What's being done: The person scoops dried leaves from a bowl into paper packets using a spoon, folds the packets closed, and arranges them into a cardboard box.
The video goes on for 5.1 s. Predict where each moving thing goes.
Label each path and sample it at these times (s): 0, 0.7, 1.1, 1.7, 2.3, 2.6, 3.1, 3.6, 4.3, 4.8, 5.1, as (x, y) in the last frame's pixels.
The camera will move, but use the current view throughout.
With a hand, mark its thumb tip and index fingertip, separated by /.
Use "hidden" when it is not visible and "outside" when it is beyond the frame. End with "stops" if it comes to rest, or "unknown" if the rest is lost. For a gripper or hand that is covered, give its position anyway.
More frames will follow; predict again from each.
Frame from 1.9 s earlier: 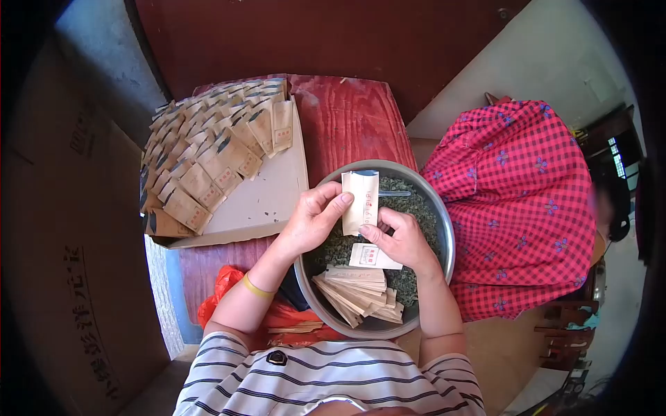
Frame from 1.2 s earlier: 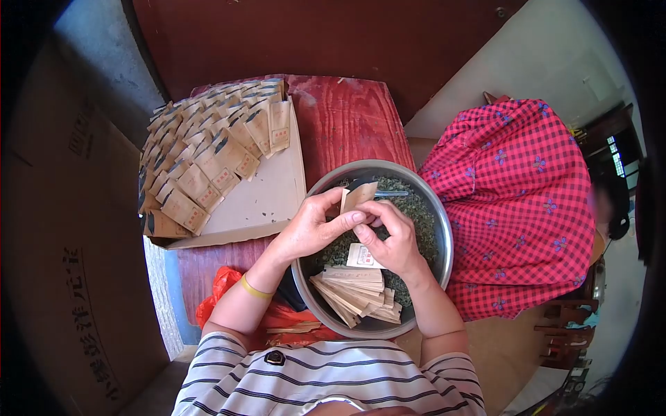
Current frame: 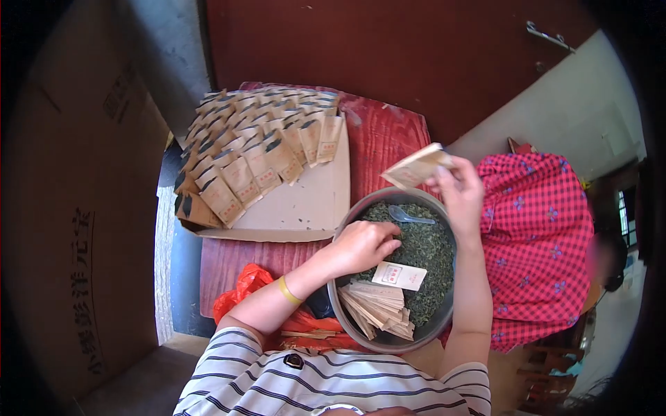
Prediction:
brown paper packet: (415, 166) (313, 147) stops
brown paper packet: (400, 276) (400, 276) (400, 276) (403, 283) (421, 249) (418, 254) (409, 250) (403, 252) (406, 233) (404, 220) (405, 220)
left hand: (396, 244)/(396, 233) (394, 242)/(390, 238) (393, 246)/(390, 241) (381, 272)/(382, 267) (390, 237)/(389, 241) (391, 238)/(389, 242) (400, 267)/(415, 232) (393, 266)/(407, 236) (393, 250)/(394, 217) (396, 241)/(391, 209) (396, 240)/(392, 210)
right hand: (439, 168)/(438, 159) (324, 137)/(324, 129) (332, 134)/(330, 117) (407, 252)/(406, 246) (455, 253)/(430, 240) (449, 258)/(422, 246) (413, 253)/(405, 251) (405, 252)/(400, 251) (426, 227)/(431, 220) (405, 225)/(410, 222) (404, 221)/(409, 220)

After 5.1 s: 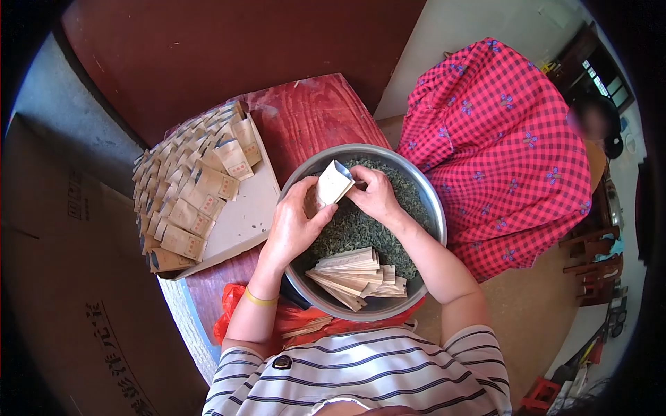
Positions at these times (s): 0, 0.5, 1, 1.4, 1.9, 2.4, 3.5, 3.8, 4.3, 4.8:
clear plastic spoon: (356, 183) (366, 183) (354, 188) (354, 186) (365, 179) (370, 176) (362, 186) (386, 164) (374, 164) (355, 188)
right hand: (340, 184)/(346, 180) (375, 184)/(376, 183) (364, 186)/(363, 184) (359, 179)/(359, 180) (379, 157)/(370, 170) (384, 176)/(382, 177) (376, 165)/(370, 176) (412, 153)/(396, 158) (393, 169)/(392, 169) (354, 190)/(356, 191)

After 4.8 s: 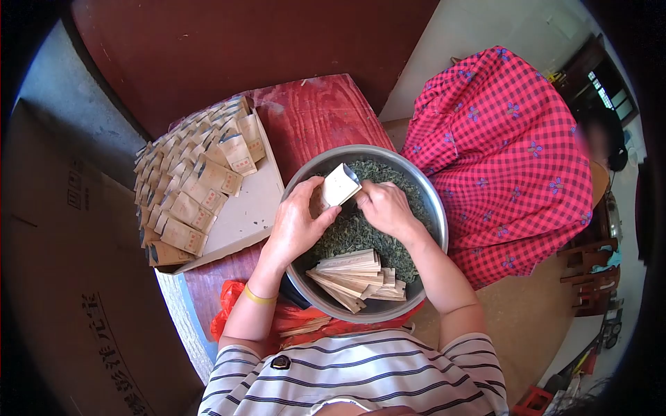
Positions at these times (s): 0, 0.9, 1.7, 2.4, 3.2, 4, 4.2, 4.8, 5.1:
clear plastic spoon: (360, 189) (373, 177) (360, 190) (376, 175) hidden (370, 183) (352, 193) (377, 178) (371, 186)
right hand: (359, 191)/(360, 192) (394, 176)/(392, 177) (362, 185)/(363, 189) (401, 170)/(394, 170) (361, 192)/(361, 193) (387, 179)/(383, 181) (364, 197)/(366, 194) (387, 181)/(388, 180) (390, 219)/(379, 208)

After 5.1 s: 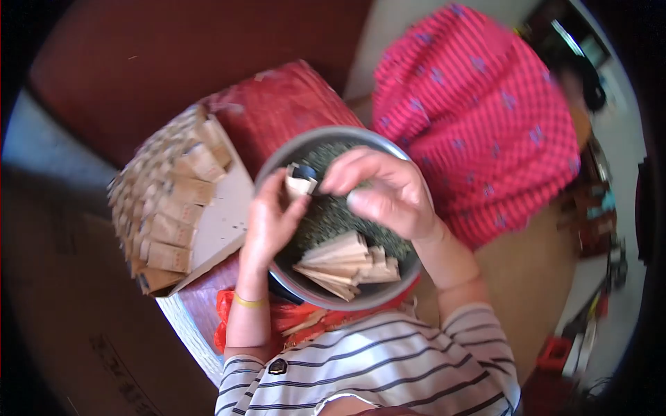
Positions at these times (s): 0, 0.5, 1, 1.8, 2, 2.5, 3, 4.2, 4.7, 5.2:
brown paper packet: (299, 184) (296, 184) (297, 183) (301, 194) (296, 194) (306, 214) (302, 206) (300, 206) (306, 220) (300, 199)
clear plastic spoon: (339, 168) (327, 186) stops
left hand: (305, 197)/(289, 171) (301, 194)/(285, 168) (302, 195)/(289, 169) (315, 216)/(300, 174) (307, 209)/(296, 174) (312, 224)/(309, 209) (312, 217)/(304, 198) (308, 214)/(318, 211) (314, 227)/(323, 225) (300, 198)/(312, 191)
right hand: (356, 203)/(342, 194) outside outside (318, 198)/(313, 187) (312, 200)/(308, 187) (310, 232)/(303, 218) (301, 219)/(307, 210) (323, 206)/(312, 191) (324, 221)/(331, 209) (314, 198)/(311, 178)

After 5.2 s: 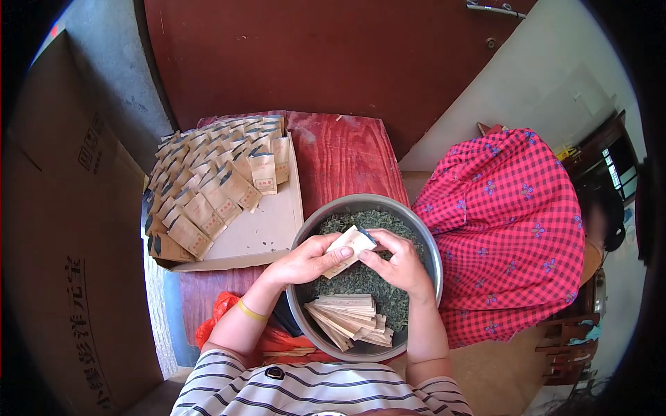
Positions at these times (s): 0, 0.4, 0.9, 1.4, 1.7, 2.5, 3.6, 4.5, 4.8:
brown paper packet: (263, 174) (263, 174) (263, 174) (263, 174) (263, 174) (263, 174) (263, 174) (232, 191) (229, 190)
brown paper packet: (347, 251) (350, 247) (352, 248) (355, 249) (349, 249) (349, 261) (286, 167) (276, 171) (276, 171)
left hand: (351, 250)/(358, 248) (347, 253)/(348, 237) (349, 253)/(350, 241) (348, 254)/(350, 245) (349, 247)/(350, 237) (348, 247)/(337, 251) (344, 259)/(338, 253) stops
right hand: (359, 255)/(362, 236) (355, 254)/(362, 228) (365, 259)/(367, 242) (360, 261)/(361, 251) (365, 251)/(368, 245) (353, 255)/(360, 249) (293, 158)/(291, 147) (252, 206)/(242, 200) (253, 203)/(245, 201)

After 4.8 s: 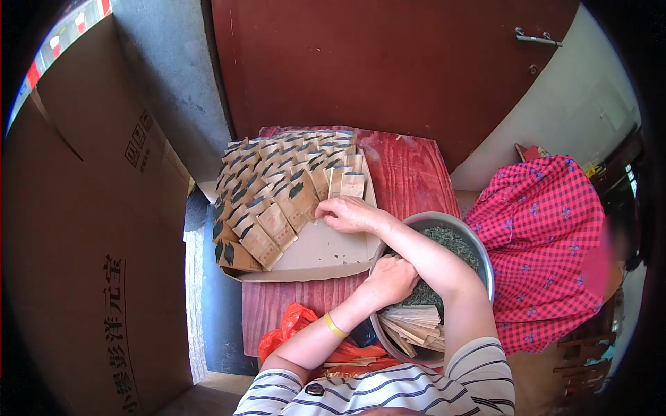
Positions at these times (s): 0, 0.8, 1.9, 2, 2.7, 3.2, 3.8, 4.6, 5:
brown paper packet: hidden hidden (420, 310) (420, 310) (432, 302) (437, 272) (434, 269) (430, 275) (430, 267)
left hand: (415, 275)/(413, 269) (418, 275)/(411, 272) (417, 281)/(417, 275) (417, 285)/(417, 280) (425, 297)/(422, 295) (425, 256)/(427, 259) (440, 278)/(439, 252) (427, 285)/(435, 258) (427, 281)/(429, 255)
right hand: (329, 217)/(318, 214) (351, 206)/(349, 202) (368, 213)/(362, 209) (382, 221)/(376, 216) (445, 247)/(441, 241) (453, 265)/(437, 260) (435, 263)/(429, 269) (430, 271)/(428, 270) (449, 260)/(449, 259)

